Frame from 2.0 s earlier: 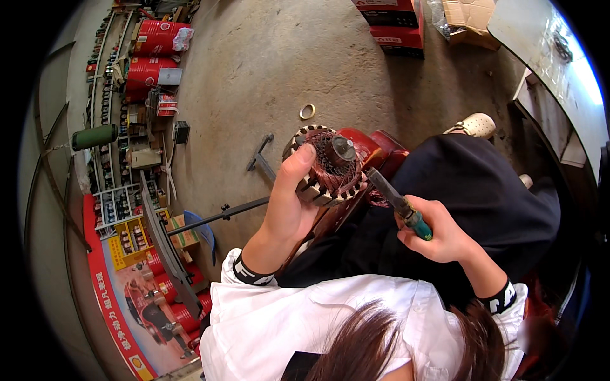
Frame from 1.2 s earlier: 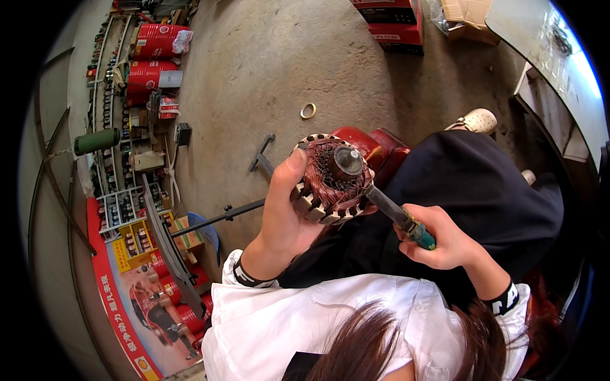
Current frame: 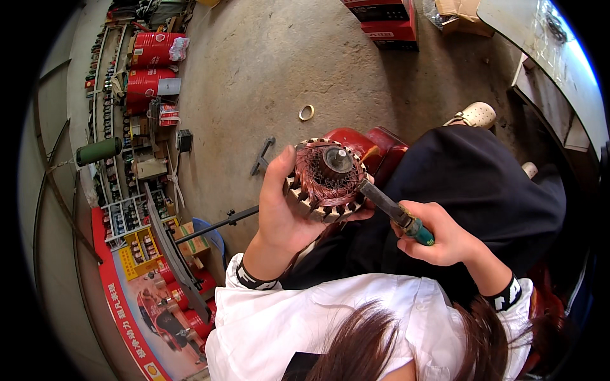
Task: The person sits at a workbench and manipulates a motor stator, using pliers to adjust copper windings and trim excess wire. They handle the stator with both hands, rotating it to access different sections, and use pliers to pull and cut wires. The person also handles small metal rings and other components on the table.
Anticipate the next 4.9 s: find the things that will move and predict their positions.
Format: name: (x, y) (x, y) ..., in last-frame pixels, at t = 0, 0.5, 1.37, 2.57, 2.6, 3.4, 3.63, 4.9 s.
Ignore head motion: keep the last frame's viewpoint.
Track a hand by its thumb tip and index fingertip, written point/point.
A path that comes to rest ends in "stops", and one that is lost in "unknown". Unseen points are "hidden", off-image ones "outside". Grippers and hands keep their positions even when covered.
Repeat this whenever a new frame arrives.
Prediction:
copper-wound motor stator: (326, 178) (328, 179) (341, 180) (452, 50) (468, 45) (543, 39) (553, 48) hidden
green and yellow pliers: (397, 213) (397, 215) (407, 207) (568, 157) (580, 164) hidden hidden (600, 159)
loose coil of copper wire: hidden hidden hidden (527, 142) (547, 143) (599, 137) (595, 160) hidden
left hand: (274, 144)/(343, 145) (275, 144)/(346, 147) (286, 146)/(356, 147) (449, 30)/(471, 38) (474, 32)/(486, 33) (558, 36)/(549, 36) unknown
right hand: (403, 244)/(401, 231) (404, 244)/(401, 232) (410, 242)/(407, 231) (532, 209)/(529, 189) (546, 209)/(542, 185) (593, 218)/(596, 187) (594, 218)/(595, 186) unknown

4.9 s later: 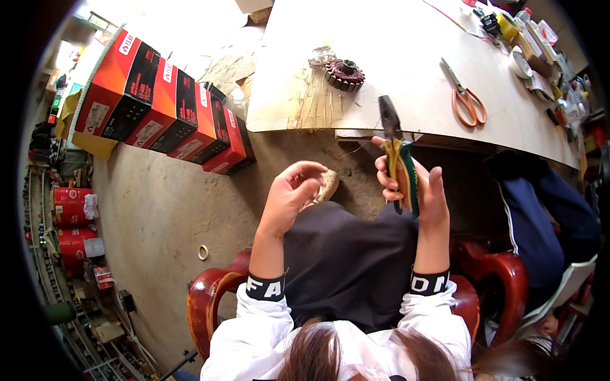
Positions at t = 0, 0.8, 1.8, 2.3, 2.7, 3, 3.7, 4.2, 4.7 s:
green and yellow pliers: (396, 150) (374, 131) (406, 94) (396, 112) stops
loose coil of copper wire: hidden hidden hidden (244, 279) (253, 304) (262, 314) (252, 340) (244, 337) (247, 334)
left hand: (317, 176)/(325, 173) (277, 196)/(281, 192) (256, 253)/(259, 250) (205, 270)/(243, 252) (214, 322)/(246, 276) (262, 344)/(260, 291) (260, 358)/(252, 324) (251, 355)/(233, 322) (260, 348)/(232, 331)
right hand: (438, 171)/(379, 142) (378, 152)/(370, 136) (411, 101)/(419, 102) (335, 209)/(340, 191) (267, 304)/(266, 291) (273, 318)/(269, 304) (264, 338)/(256, 332) (268, 333)/(249, 322) (268, 336)/(249, 315)

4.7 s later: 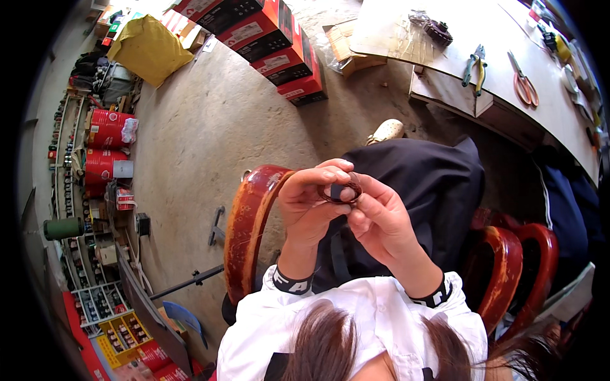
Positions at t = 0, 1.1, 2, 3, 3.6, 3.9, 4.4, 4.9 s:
loose coil of copper wire: (339, 192) (343, 193) (382, 148) (367, 141) (358, 131) (360, 135) (374, 129) (368, 144)
left hand: (346, 215)/(328, 179) (341, 211)/(337, 177) (336, 163)/(358, 181) (352, 140)/(357, 125) (345, 126)/(350, 112) (352, 129)/(354, 115) (366, 136)/(363, 117) (347, 140)/(353, 129)
right hand: (364, 198)/(346, 172) (375, 183)/(356, 171) (402, 159)/(397, 149) (389, 151)/(385, 141) (370, 136)/(368, 120) (369, 137)/(369, 125) (382, 132)/(384, 128) (372, 151)/(369, 134)

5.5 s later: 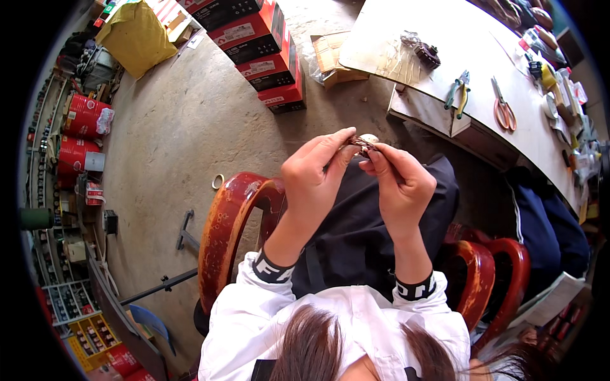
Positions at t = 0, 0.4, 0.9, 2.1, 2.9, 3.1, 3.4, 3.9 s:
loose coil of copper wire: (362, 145) (369, 146) (367, 145) (370, 143) (347, 156) (346, 153) (341, 135) (350, 146)
left hand: (350, 147)/(348, 129) (361, 146)/(366, 134) (358, 143)/(367, 140) (361, 162)/(361, 140) (338, 148)/(341, 144) (337, 147)/(340, 144) (333, 133)/(335, 127) (341, 149)/(345, 128)
right hand: (375, 154)/(374, 146) (379, 157)/(374, 146) (377, 154)/(369, 145) (384, 144)/(371, 141) (357, 172)/(356, 171) (355, 166)/(354, 163) (353, 154)/(352, 146) (357, 149)/(358, 156)

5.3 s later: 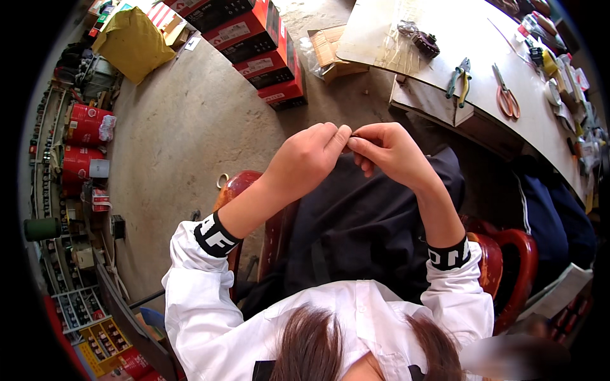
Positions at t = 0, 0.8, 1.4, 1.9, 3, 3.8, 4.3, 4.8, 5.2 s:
loose coil of copper wire: (349, 142) (347, 137) (347, 150) (342, 147) (338, 154) (327, 136) (330, 154) (341, 159) (335, 144)
left hand: (332, 149)/(344, 127) (326, 144)/(337, 125) (326, 157)/(337, 145) (324, 151)/(319, 128) (325, 157)/(330, 146) (318, 139)/(320, 128) (322, 158)/(325, 149) (329, 160)/(334, 148) (322, 146)/(334, 135)
right hand: (349, 143)/(347, 152) (346, 147)/(349, 145) (353, 136)/(353, 131) (333, 137)/(328, 140) (345, 143)/(341, 140) (330, 153)/(328, 151) (336, 157)/(345, 151) (344, 140)/(340, 149) (347, 138)/(341, 146)

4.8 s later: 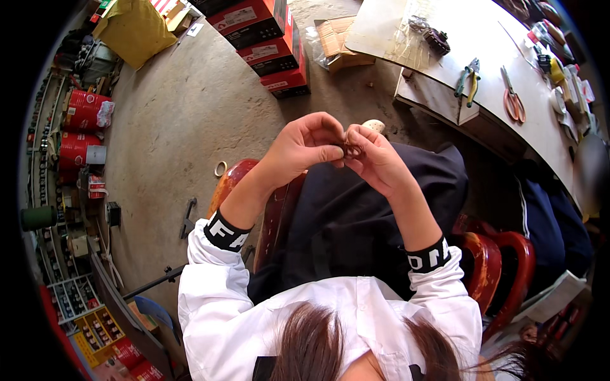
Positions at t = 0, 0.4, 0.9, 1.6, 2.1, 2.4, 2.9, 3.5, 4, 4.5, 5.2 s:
loose coil of copper wire: (352, 150) (347, 135) (346, 130) (348, 128) (376, 95) (432, 71) (467, 50) (494, 59) (507, 60) (501, 55) (506, 81)
clear plastic container of wire rings: (417, 24) (417, 24) (417, 24) (417, 24) (417, 24) (417, 24) (417, 24) (451, 17) (469, 33) (482, 46) (503, 56)
left hand: (340, 151)/(345, 139) (333, 136)/(346, 125) (334, 133)/(342, 123) (332, 131)/(337, 118) (368, 101)/(371, 89) (427, 74)/(431, 65) (459, 50)/(466, 38) (451, 27)/(456, 22) (461, 45)/(468, 39) (472, 57)/(476, 51) (468, 37)/(465, 39)
right hand: (355, 131)/(351, 140) (359, 129)/(352, 137) (351, 132)/(345, 137) (348, 137)/(343, 121) (383, 100)/(379, 87) (441, 76)/(438, 69) (469, 51)/(464, 46) (498, 61)/(500, 55) (510, 63)/(517, 64) (501, 60)/(507, 64) (515, 78)/(514, 82)

